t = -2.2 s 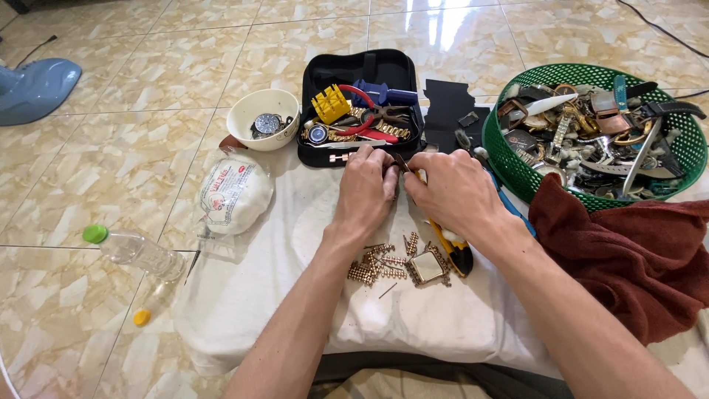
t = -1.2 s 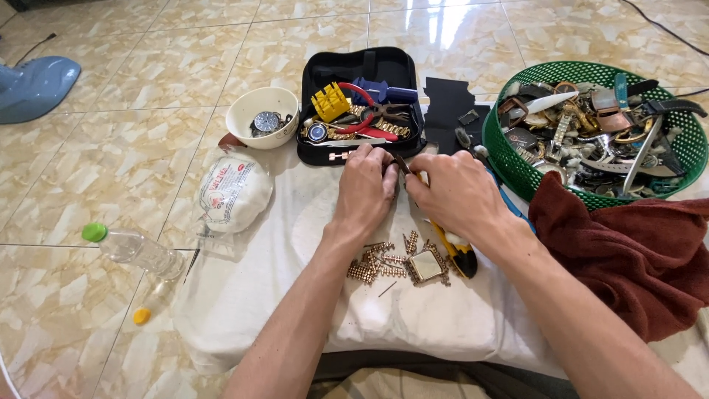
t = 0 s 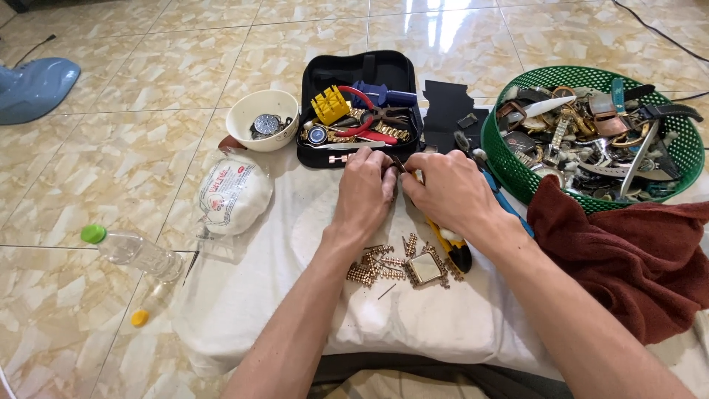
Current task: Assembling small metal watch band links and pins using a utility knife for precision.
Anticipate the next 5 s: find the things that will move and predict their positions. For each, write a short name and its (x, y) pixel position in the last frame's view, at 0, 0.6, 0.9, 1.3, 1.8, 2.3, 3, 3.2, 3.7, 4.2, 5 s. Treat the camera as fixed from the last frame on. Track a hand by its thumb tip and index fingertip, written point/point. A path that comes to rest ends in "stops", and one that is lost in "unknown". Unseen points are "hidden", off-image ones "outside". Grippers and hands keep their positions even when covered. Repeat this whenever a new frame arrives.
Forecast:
yellow and black utility knife: (435, 218) (438, 223) (438, 222) (440, 224) (440, 225) (441, 224) (445, 223) (449, 224) (472, 214) (477, 219) (477, 219)
right hand: (407, 172)/(404, 170) (413, 180)/(414, 181) (411, 177)/(411, 179) (413, 180)/(415, 181) (414, 181)/(414, 183) (412, 179)/(412, 184) (415, 178)/(414, 182) (415, 184)/(416, 189) (454, 169)/(452, 164) (413, 167)/(404, 156) (434, 150)/(424, 157)

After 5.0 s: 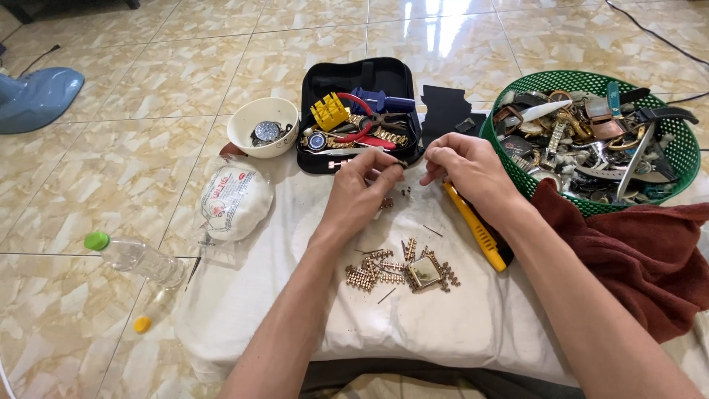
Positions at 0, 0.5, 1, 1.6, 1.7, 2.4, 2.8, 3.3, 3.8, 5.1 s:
yellow and black utility knife: (474, 221) (470, 216) (474, 189) (465, 184) (464, 182) (464, 185) (476, 181) stops
blue toothbrush with dark bristles: (498, 198) (498, 198) (498, 198) (498, 198) (498, 198) (498, 198) (493, 174) (469, 169) (472, 191) (419, 204)
thin metal watch pin: (401, 165) (390, 159) (369, 161) (379, 149) (388, 159) (401, 189) (396, 188) (356, 173) (350, 171) (360, 165)
left hand: (403, 171)/(401, 168) (392, 166)/(393, 163) (381, 159)/(386, 162) (380, 156)/(386, 156) (388, 163)/(392, 162) (397, 187)/(401, 184) (393, 186)/(394, 186) (358, 175)/(359, 173) (354, 178)/(356, 176) (363, 169)/(365, 165)
right hand: (431, 154)/(421, 161) (441, 196)/(441, 166) (457, 169)/(455, 155) (441, 175)/(441, 159) (452, 187)/(447, 169) (458, 192)/(462, 191) (462, 194)/(475, 180) (471, 186)/(443, 167) (472, 201)/(456, 178) (426, 216)/(404, 202)

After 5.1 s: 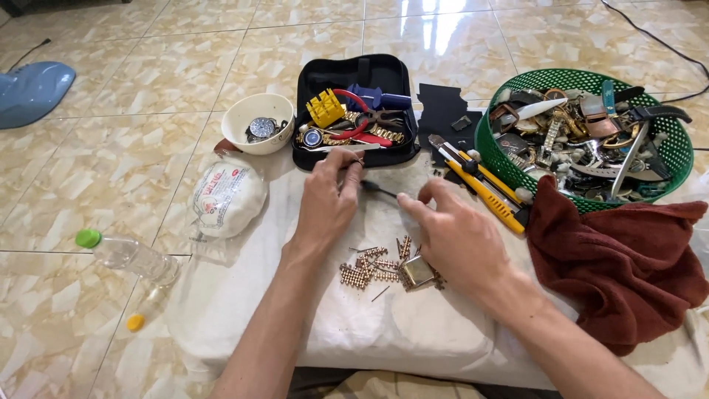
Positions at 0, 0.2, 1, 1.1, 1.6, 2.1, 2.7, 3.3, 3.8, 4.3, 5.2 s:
blue toothbrush with dark bristles: (415, 203) (463, 184) (426, 194) (447, 188) (451, 185) (456, 186) (457, 190) hidden hidden hidden hidden
thin metal watch pin: (358, 163) (361, 167) (346, 159) (345, 159) (342, 152) (349, 162) (353, 160) (388, 163) (404, 177) (401, 177) (400, 168)
small black sandpaper scrap: hidden hidden hidden hidden hidden hidden hidden (399, 167) (409, 177) (406, 177) (410, 170)
left hand: (360, 167)/(363, 164) (360, 171)/(365, 168) (345, 163)/(353, 166) (346, 162)/(352, 165) (350, 157)/(354, 169) (352, 163)/(351, 174) (360, 160)/(358, 169) (386, 167)/(389, 160) (403, 182)/(406, 177) (401, 180)/(401, 180) (399, 172)/(400, 165)
right hand: (423, 215)/(401, 201) (467, 203)/(452, 186) (426, 199)/(410, 191) (448, 199)/(432, 187) (455, 200)/(437, 186) (465, 200)/(448, 186) (456, 207)/(447, 192) (409, 175)/(401, 160) (413, 180)/(414, 176) (410, 179)/(413, 181) (413, 180)/(415, 170)

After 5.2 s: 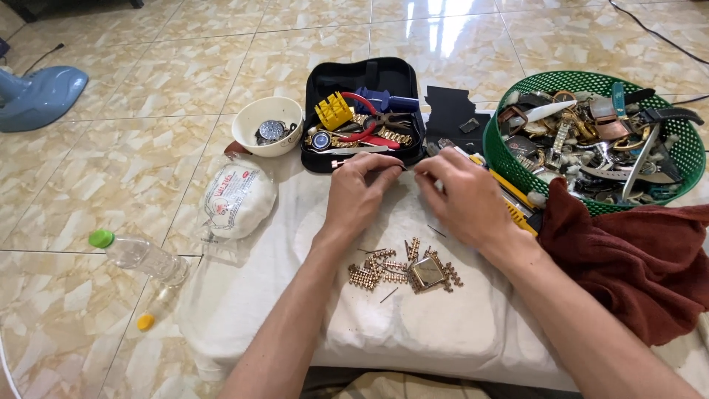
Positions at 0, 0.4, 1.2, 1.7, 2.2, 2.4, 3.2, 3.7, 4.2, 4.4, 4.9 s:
small rose-gold watch band link segment: hidden hidden hidden hidden hidden hidden (336, 202) (348, 196) (351, 183) (381, 175) (390, 175)
thin metal watch pin: (404, 168) (406, 176) (406, 173) (406, 171) (413, 163) (409, 169) (411, 177) (400, 185) (398, 187) (403, 178) (404, 171)
small black sandpaper scrap: (414, 171) (410, 177) (411, 175) (411, 173) (419, 163) (419, 168) (415, 176) (405, 180) (401, 183) (408, 176) (409, 177)
left hand: (403, 172)/(404, 165) (408, 184)/(410, 176) (409, 179)/(409, 173) (405, 170)/(410, 167) (387, 161)/(394, 154) (393, 176)/(401, 171) (343, 209)/(355, 186) (347, 206)/(345, 188) (354, 192)/(355, 179) (377, 180)/(376, 170) (382, 173)/(387, 163)
right hand: (417, 180)/(419, 170) (415, 180)/(411, 174) (415, 182)/(414, 178) (414, 179)/(413, 180) (424, 170)/(422, 166) (428, 171)/(421, 166) (416, 180)/(417, 177) (409, 188)/(404, 174) (408, 187)/(403, 180) (415, 177)/(410, 170) (413, 183)/(410, 166)

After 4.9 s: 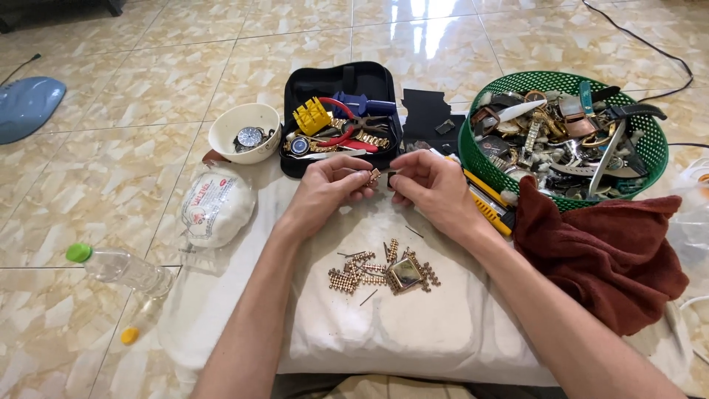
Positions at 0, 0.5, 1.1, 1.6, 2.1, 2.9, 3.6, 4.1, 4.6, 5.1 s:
small rose-gold watch band link segment: (373, 177) (379, 188) (380, 189) (379, 187) (383, 190) stops
thin metal watch pin: (387, 173) (385, 182) (386, 183) (384, 181) (387, 183) (387, 185) (390, 183) (391, 185) stops
left hand: (365, 176)/(371, 165) (373, 183)/(378, 168) (374, 186)/(379, 177) (378, 181)/(382, 172) (382, 184)/(386, 175) stops
right hand: (396, 184)/(392, 167) (394, 190)/(391, 181) (398, 188)/(392, 179) (393, 190)/(390, 182) (396, 189)/(392, 179) (396, 191)/(392, 180) (399, 187)/(394, 177) (397, 191)/(394, 181) stops

